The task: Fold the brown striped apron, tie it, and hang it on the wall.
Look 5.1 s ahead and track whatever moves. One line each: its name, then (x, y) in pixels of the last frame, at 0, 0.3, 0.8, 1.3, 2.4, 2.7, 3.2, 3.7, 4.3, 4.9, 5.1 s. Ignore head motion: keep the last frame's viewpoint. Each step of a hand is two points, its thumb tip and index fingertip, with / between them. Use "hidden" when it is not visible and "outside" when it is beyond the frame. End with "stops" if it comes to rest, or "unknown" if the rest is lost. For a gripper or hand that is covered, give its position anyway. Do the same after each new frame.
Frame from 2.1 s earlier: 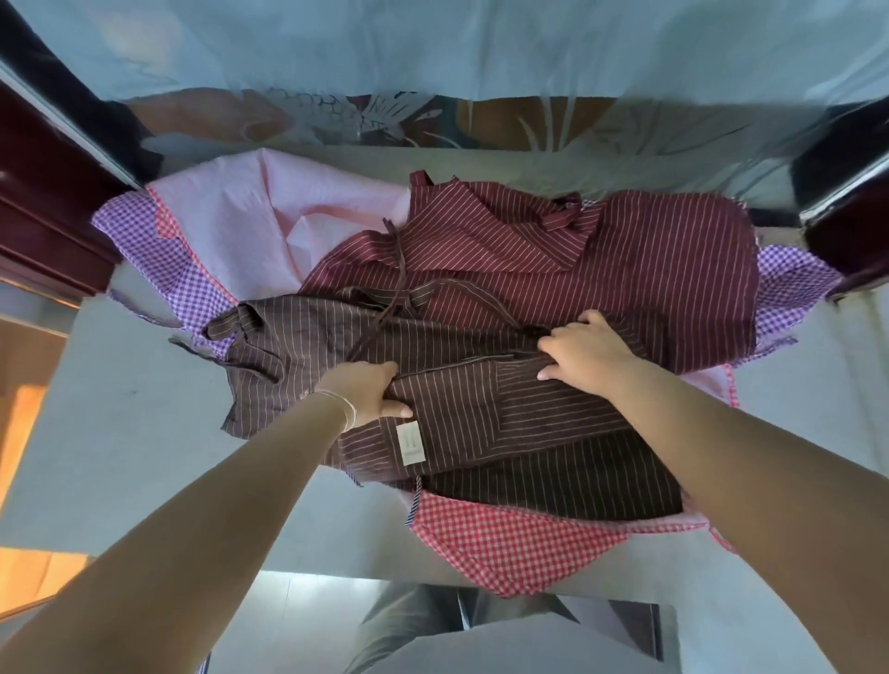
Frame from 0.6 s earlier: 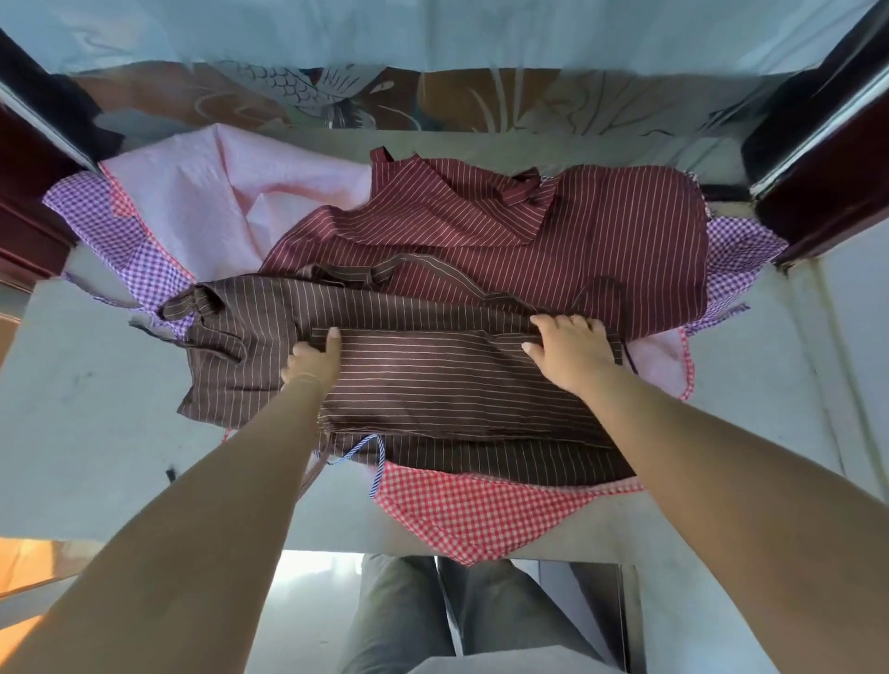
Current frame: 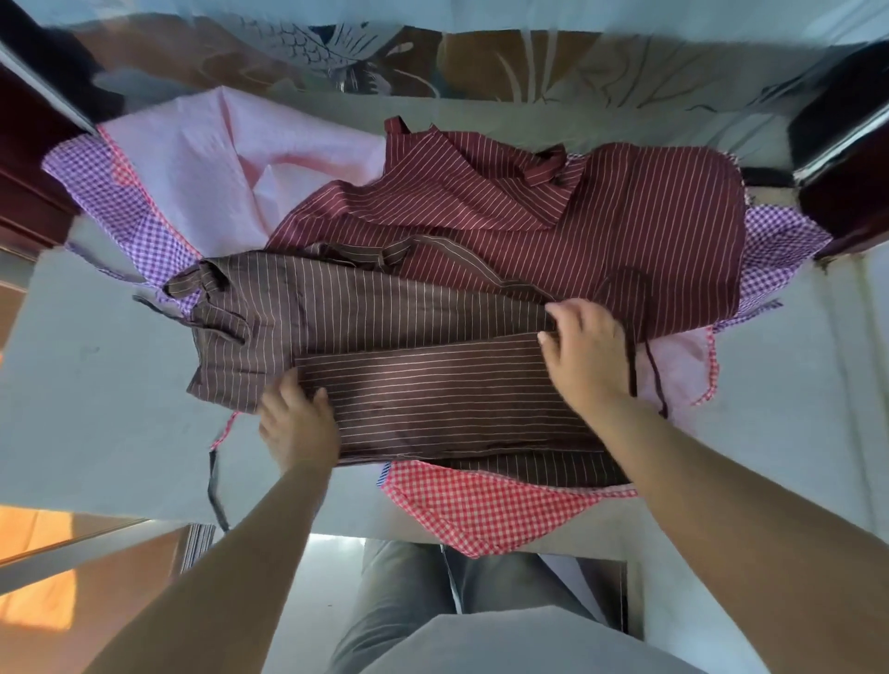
brown striped apron: (456, 399) (460, 394) (462, 391) (450, 384) (365, 399) (361, 399) (385, 420) (464, 355) (486, 400) (483, 381) (486, 379)
left hand: (325, 392)/(297, 377) (454, 394)/(442, 353) (504, 427)/(491, 369) (491, 418)/(482, 365) (295, 383)/(299, 390) (300, 371)/(292, 375) (359, 395)/(342, 391) (434, 319)/(433, 277) (465, 434)/(486, 404) (428, 403)/(441, 379) (445, 362)/(431, 366)
right hand: (543, 335)/(553, 307) (480, 396)/(489, 351) (565, 349)/(596, 321) (556, 377)/(558, 351) (376, 396)/(378, 348) (372, 388)/(382, 338) (386, 397)/(396, 378) (496, 395)/(512, 398) (530, 447)/(494, 404) (518, 399)/(516, 384) (522, 367)/(526, 372)

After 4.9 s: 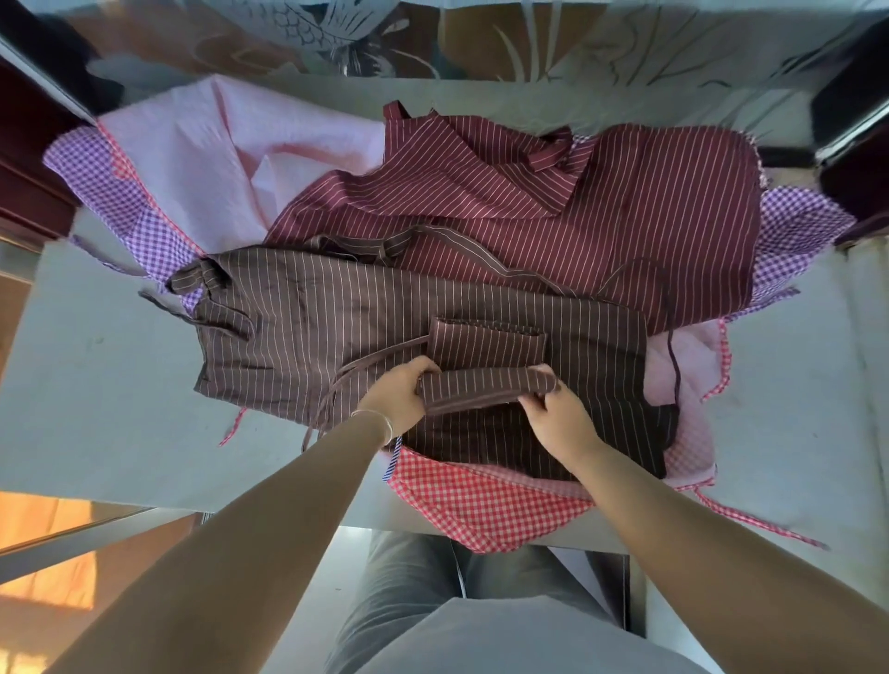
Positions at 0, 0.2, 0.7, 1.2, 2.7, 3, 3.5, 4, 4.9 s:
brown striped apron: (483, 372) (487, 370) (483, 374) (463, 382) (282, 160) (292, 201) (313, 250) (288, 243) (268, 207)
left hand: (427, 395)/(441, 370) (444, 353)/(431, 357) (455, 359)/(426, 374) (450, 367)/(449, 331) (286, 185)/(265, 121) (264, 181)/(251, 178) (296, 244)/(296, 138) (258, 201)/(293, 164) (300, 241)/(242, 159)
right hand: (519, 391)/(517, 376) (523, 358)/(529, 362) (513, 355)/(534, 318) (434, 348)/(453, 305) (275, 132)/(312, 132) (335, 175)/(338, 183) (319, 226)/(340, 203) (291, 215)/(333, 126) (377, 95)/(353, 98)

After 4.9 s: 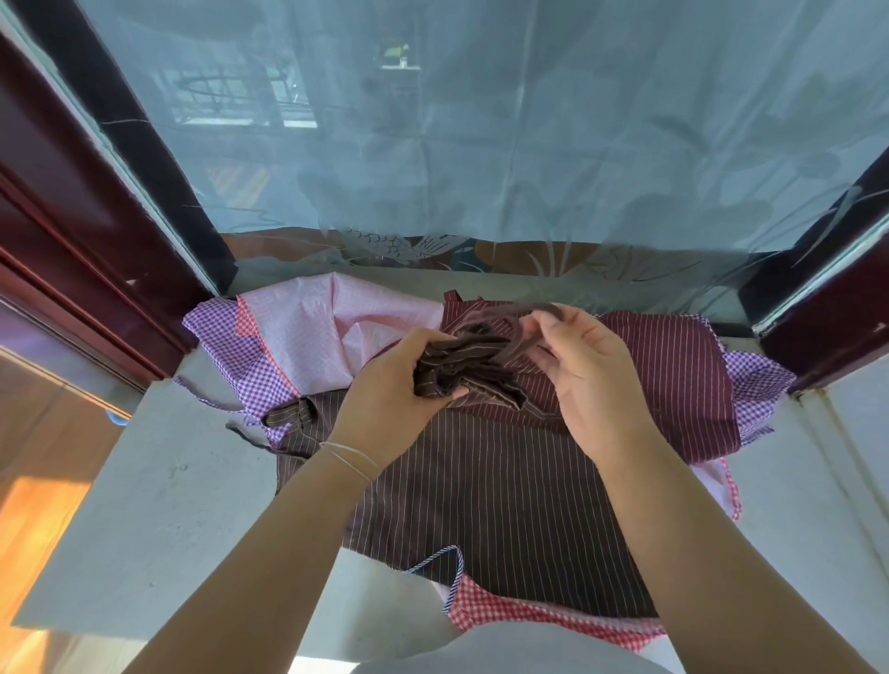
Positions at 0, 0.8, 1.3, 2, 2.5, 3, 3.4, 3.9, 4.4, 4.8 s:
brown striped apron: (465, 370) (458, 369) (506, 420) (452, 366) (446, 345) (433, 388) (458, 384) (462, 339) (487, 337) (483, 354)
left hand: (470, 388)/(460, 346) (457, 392)/(445, 319) (490, 434)/(494, 380) (439, 394)/(416, 347) (432, 356)/(407, 306) (427, 371)/(420, 350) (451, 376)/(444, 348) (428, 337)/(430, 360) (475, 363)/(469, 383) (438, 326)/(466, 342)
right hand: (537, 321)/(522, 321) (563, 247)/(525, 271) (485, 231)/(469, 265) (502, 313)/(495, 367) (479, 385)/(488, 412) (437, 373)/(462, 376) (466, 312)/(485, 331) (518, 267)/(512, 296) (527, 277)/(529, 309) (517, 304)/(522, 321)

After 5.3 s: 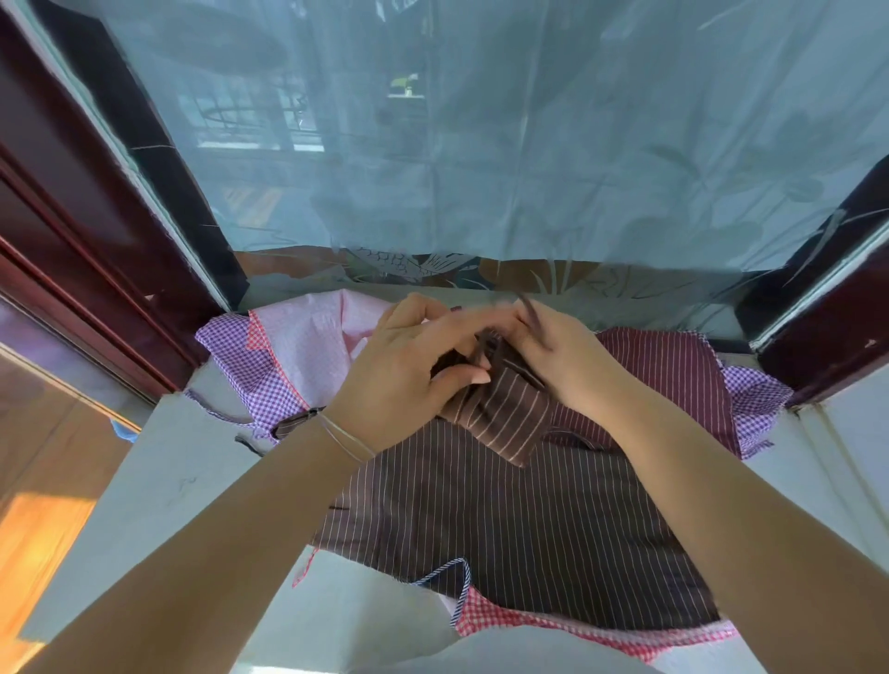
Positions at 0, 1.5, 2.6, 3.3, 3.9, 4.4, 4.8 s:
brown striped apron: (497, 400) (451, 420) (459, 446) (457, 471) (479, 431) (497, 447) (508, 431)
left hand: (485, 366)/(503, 310) (462, 380)/(470, 374) (462, 358)/(475, 385) (482, 371)/(462, 401) (482, 347)/(461, 378) (512, 360)/(502, 375) (527, 339)/(510, 355)
right hand: (498, 318)/(500, 339) (529, 217)/(522, 253) (484, 335)/(505, 365) (442, 341)/(460, 351) (480, 378)/(482, 378) (507, 394)/(509, 390) (513, 362)/(527, 362)

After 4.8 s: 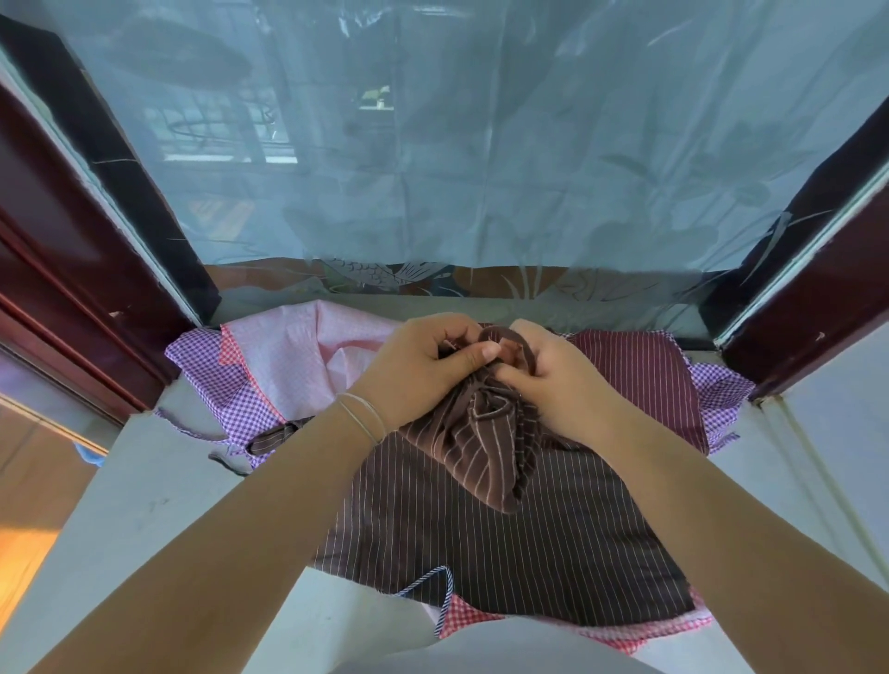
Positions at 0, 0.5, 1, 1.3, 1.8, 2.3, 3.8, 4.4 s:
brown striped apron: (479, 434) (487, 428) (467, 444) (484, 440) (502, 427) (498, 413) (459, 404) (442, 367)
left hand: (494, 343)/(479, 359) (500, 335)/(499, 338) (497, 358)/(492, 362) (499, 350)/(498, 353) (510, 328)/(506, 336) (489, 340)/(492, 347) (479, 358)/(481, 350) (457, 289)/(478, 286)
right hand: (482, 366)/(495, 365) (501, 365)/(503, 356) (498, 360)/(490, 352) (486, 340)/(480, 328) (509, 302)/(505, 306) (513, 324)/(529, 361) (483, 357)/(468, 350) (491, 312)/(483, 302)

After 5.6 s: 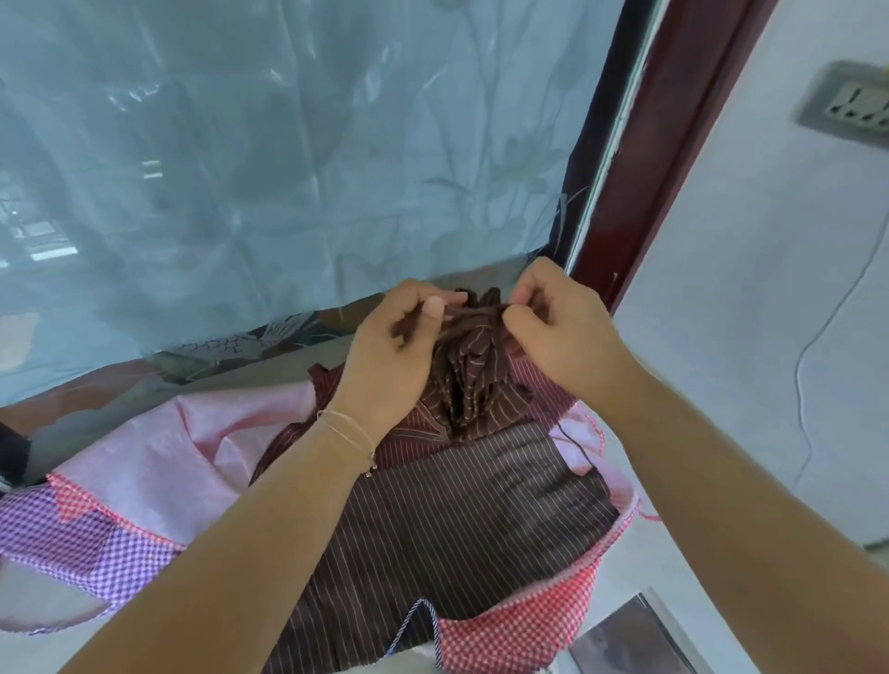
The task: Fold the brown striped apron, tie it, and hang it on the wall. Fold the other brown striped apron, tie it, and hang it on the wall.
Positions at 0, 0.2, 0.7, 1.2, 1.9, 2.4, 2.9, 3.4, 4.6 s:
brown striped apron: (469, 370) (509, 357) (653, 306) (799, 165) outside outside outside outside hidden
left hand: (447, 300)/(461, 307) (513, 341)/(488, 295) (695, 352)/(674, 237) (788, 161)/(849, 112) outside outside outside outside (563, 315)/(568, 315)
right hand: (510, 312)/(514, 311) (564, 300)/(564, 305) (686, 251)/(668, 271) (784, 173)/(793, 192) outside outside outside outside (593, 317)/(605, 327)

